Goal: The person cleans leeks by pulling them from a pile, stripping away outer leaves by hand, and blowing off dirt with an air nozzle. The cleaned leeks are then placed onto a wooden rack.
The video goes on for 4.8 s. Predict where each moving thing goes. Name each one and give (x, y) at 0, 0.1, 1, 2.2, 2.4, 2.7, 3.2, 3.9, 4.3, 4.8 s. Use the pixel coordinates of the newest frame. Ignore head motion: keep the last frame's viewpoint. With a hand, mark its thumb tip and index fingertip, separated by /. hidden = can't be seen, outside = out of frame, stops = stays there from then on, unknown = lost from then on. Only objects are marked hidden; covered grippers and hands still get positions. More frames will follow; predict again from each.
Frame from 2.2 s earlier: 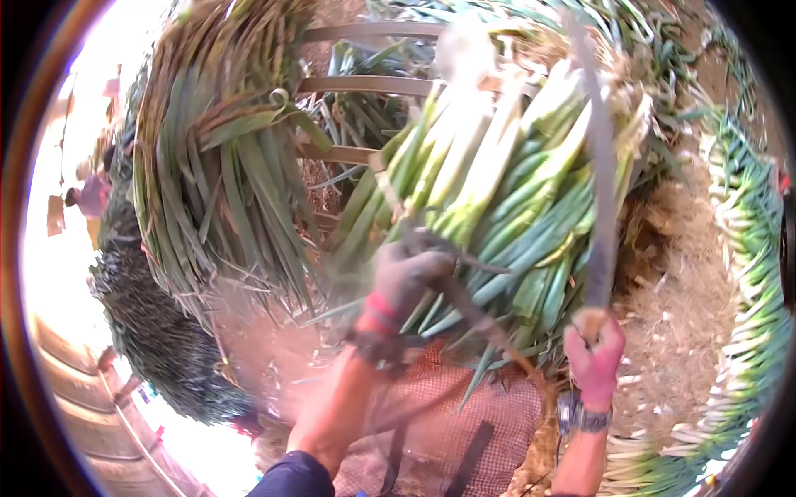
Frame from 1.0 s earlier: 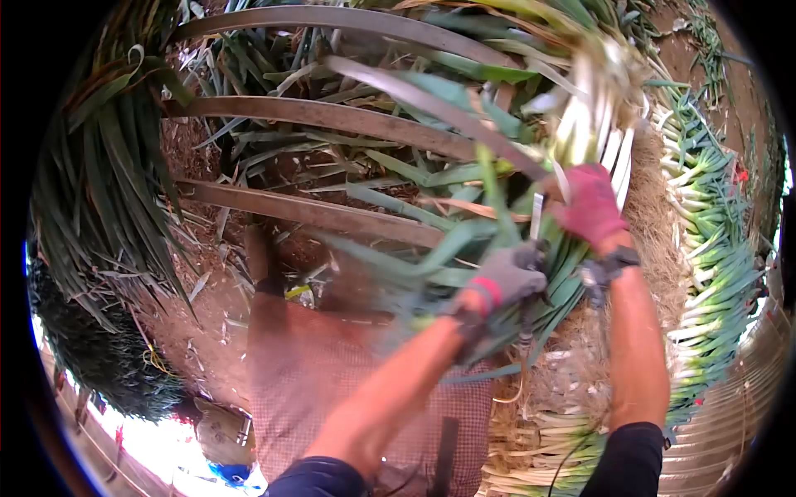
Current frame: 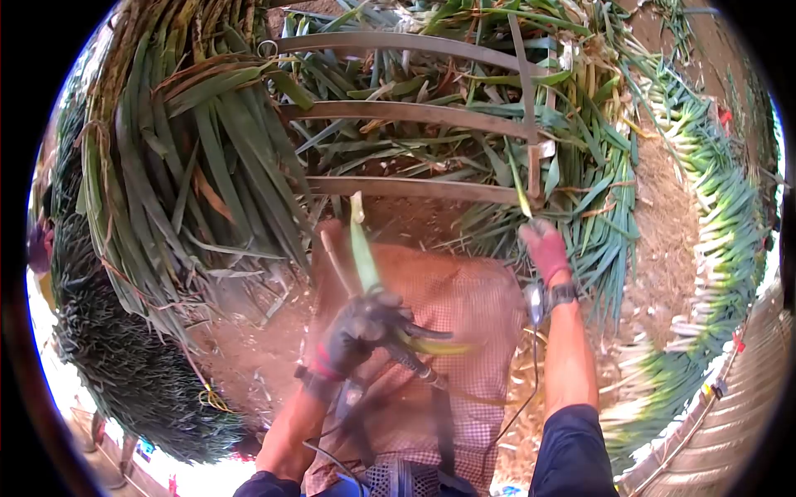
air nozzle gun with hose: (383, 328) (370, 348) (347, 248) (329, 173) (368, 197) (351, 213) (401, 168) (420, 150) (375, 125) (386, 168)
loose leek leaf with yellow tip: (366, 267) (362, 283) (379, 218) (277, 160) (300, 177) (311, 207) (434, 221) (445, 201) (411, 169) (433, 210)
left hand: (370, 332)/(388, 299) (358, 355)/(378, 321) (337, 231)/(351, 232) (344, 182)/(336, 166) (378, 216)/(370, 194) (379, 230)/(378, 211) (422, 185)/(426, 171) (440, 152)/(444, 159) (395, 131)/(387, 138) (392, 171)/(397, 167)
right hand: (521, 225)/(527, 219) (495, 275)/(499, 271) (452, 345)/(452, 337) (353, 214)/(345, 155) (385, 233)/(381, 185) (469, 263)/(479, 233) (459, 280)/(455, 267) (523, 318)/(525, 321) (468, 283)/(463, 280) (487, 263)/(490, 261)

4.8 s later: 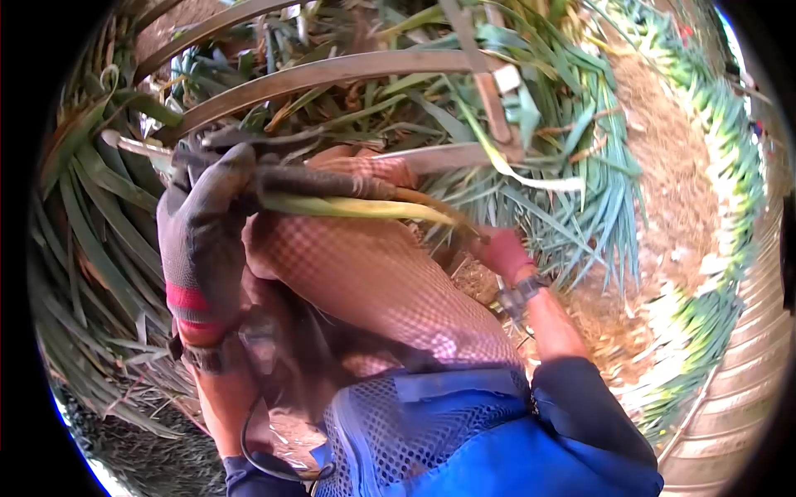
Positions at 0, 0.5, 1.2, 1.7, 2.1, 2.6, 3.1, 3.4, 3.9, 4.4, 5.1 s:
long knife with wooden handle: (470, 50) (470, 50) (470, 50) (470, 50) (470, 50) (470, 50) (462, 5) (83, 374) hidden hidden hidden
air nozzle gun with hose: (218, 164) (237, 295) (215, 317) (238, 347) (219, 383) (254, 408) (250, 403) (260, 361) (242, 390) (154, 334) (165, 229)
loose leek leaf with yellow tip: (326, 207) (334, 320) (303, 334) (234, 246) (192, 301) (368, 425) (322, 424) (341, 391) (317, 417) (207, 433) (82, 298)
left hand: (227, 165)/(240, 156) (193, 287)/(214, 199) (200, 310)/(189, 243) (231, 351)/(203, 294) (201, 391)/(176, 345) (246, 411)/(238, 358) (245, 408)/(234, 382) (258, 360)/(262, 353) (223, 389)/(214, 364) (120, 399)/(93, 360) unknown
right hand: (466, 252)/(470, 248) (503, 348)/(500, 337) (511, 249)/(509, 232) (451, 213)/(457, 198) (474, 229)/(473, 214) (405, 350)/(387, 261) (479, 60)/(478, 57) (231, 427)/(160, 384) (253, 429)/(176, 389) (221, 375)/(150, 316) (205, 271)/(166, 199)

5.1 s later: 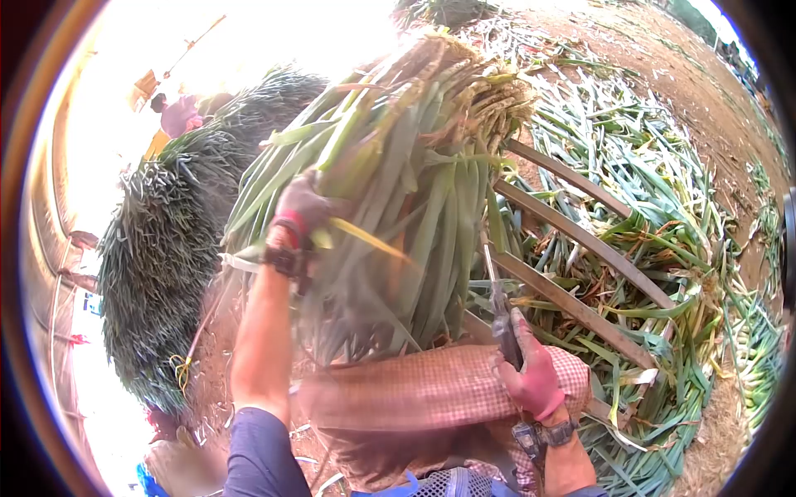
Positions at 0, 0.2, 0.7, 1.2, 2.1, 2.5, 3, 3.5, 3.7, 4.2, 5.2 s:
air nozzle gun with hose: (502, 321) (503, 330) (572, 338) (541, 344) (567, 286) (596, 319) (540, 331) (549, 252) (546, 249) (554, 319) (533, 247)
loose leek leaf with yellow tip: (361, 236) (427, 269) hidden hidden hidden hidden hidden hidden hidden hidden hidden
handful of unpeeled leeks: (354, 143) (418, 164) (511, 309) (542, 285) (533, 254) (513, 268) (511, 257) (514, 248) (513, 247) (524, 280) (515, 242)
left hand: (348, 200)/(322, 167) (393, 236)/(375, 205) (489, 372)/(486, 341) (530, 326)/(524, 318) (517, 298)/(508, 285) (577, 351)/(575, 339) (504, 295)/(491, 275) (510, 291)/(496, 269) (513, 289)/(497, 272) (546, 328)/(539, 316) (511, 250)/(497, 231)
right hand: (501, 359)/(517, 311) (495, 362)/(517, 316) (562, 369)/(589, 327) (534, 373)/(551, 338) (561, 316)/(574, 280) (580, 344)/(607, 308) (542, 354)/(549, 316) (548, 273)/(559, 241) (547, 268)/(558, 238) (555, 354)/(568, 311) (533, 268)/(543, 238)

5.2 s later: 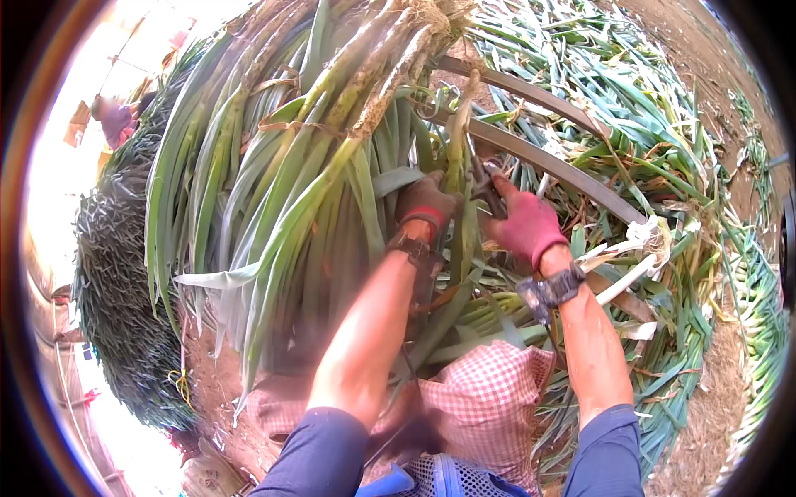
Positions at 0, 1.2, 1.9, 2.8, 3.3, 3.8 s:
air nozzle gun with hose: (486, 189) (530, 289) (401, 201) (393, 280) (410, 122) (390, 249)
handful of unpeeled leeks: (460, 186) (494, 251) (520, 266) stops
handful of long leeks with roots: (326, 162) (326, 162) (316, 153) (319, 160) (320, 141) (323, 140)
left hand: (459, 194)/(439, 171) (483, 277)/(473, 246) (312, 206)/(309, 183) (338, 215)/(329, 206) (317, 192)/(300, 175) (327, 195)/(288, 160)
right hand: (489, 218)/(499, 175) (531, 344)/(551, 270) (397, 263)/(431, 173) (405, 338)/(422, 243) (407, 163)/(442, 97) (397, 306)/(415, 211)

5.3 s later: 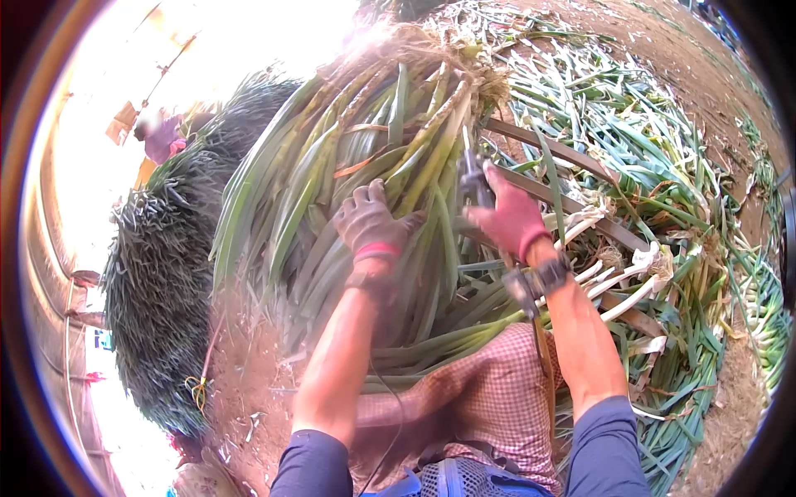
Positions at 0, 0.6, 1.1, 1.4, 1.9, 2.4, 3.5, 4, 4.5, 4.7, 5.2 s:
air nozzle gun with hose: (475, 180) (437, 231) (462, 166) (469, 164) (479, 273) (517, 268) (574, 278) (560, 319) (536, 309) (545, 288) (549, 273)
handful of long leeks with roots: (408, 174) (405, 173) (407, 161) (413, 158) (429, 181) (475, 249) (514, 262) (514, 271) (513, 281) (514, 277) (515, 261)
left hand: (423, 212)/(374, 180) (410, 216)/(404, 193) (404, 189)/(390, 169) (400, 189)/(391, 164) (420, 214)/(402, 197) (488, 289)/(479, 271) (492, 277)/(485, 261) (487, 286)/(486, 267) (494, 300)/(496, 289) (494, 289)/(492, 282) (489, 262)/(490, 249)
right hand: (471, 211)/(492, 164) (438, 276)/(457, 217) (459, 193)/(480, 149) (463, 191)/(484, 147) (485, 321)/(501, 252) (517, 317)/(537, 252) (563, 302)/(588, 265) (559, 356)/(576, 304) (539, 336)/(549, 288) (542, 315)/(557, 270) (549, 304)/(565, 260)

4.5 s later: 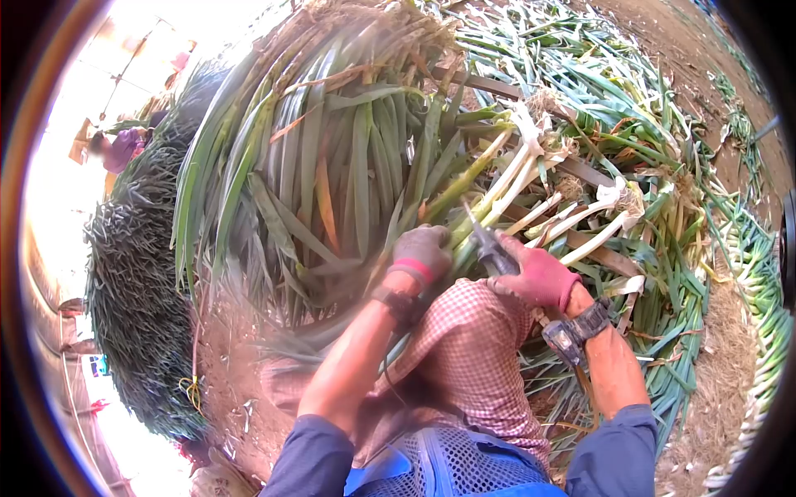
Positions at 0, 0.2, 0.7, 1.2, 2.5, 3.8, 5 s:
air nozzle gun with hose: (490, 248) (498, 226) (500, 210) (507, 197) (497, 190) (508, 209) (454, 128)
handful of long leeks with roots: (463, 221) (463, 217) (464, 203) (465, 201) (461, 204) (477, 207) (477, 207)
single unpeeled leek: hidden hidden hidden hidden hidden (444, 121) (431, 162)
left hand: (446, 244)/(448, 233) (444, 233)/(443, 226) (437, 206)/(438, 193) (433, 204)/(434, 197) (433, 202)/(436, 192) (453, 151)/(439, 145) (433, 206)/(426, 185)
right hand: (496, 277)/(503, 226) (497, 254)/(510, 207) (503, 242)/(518, 196) (504, 231)/(521, 189) (493, 214)/(511, 180) (511, 244)/(522, 193) (458, 147)/(465, 115)

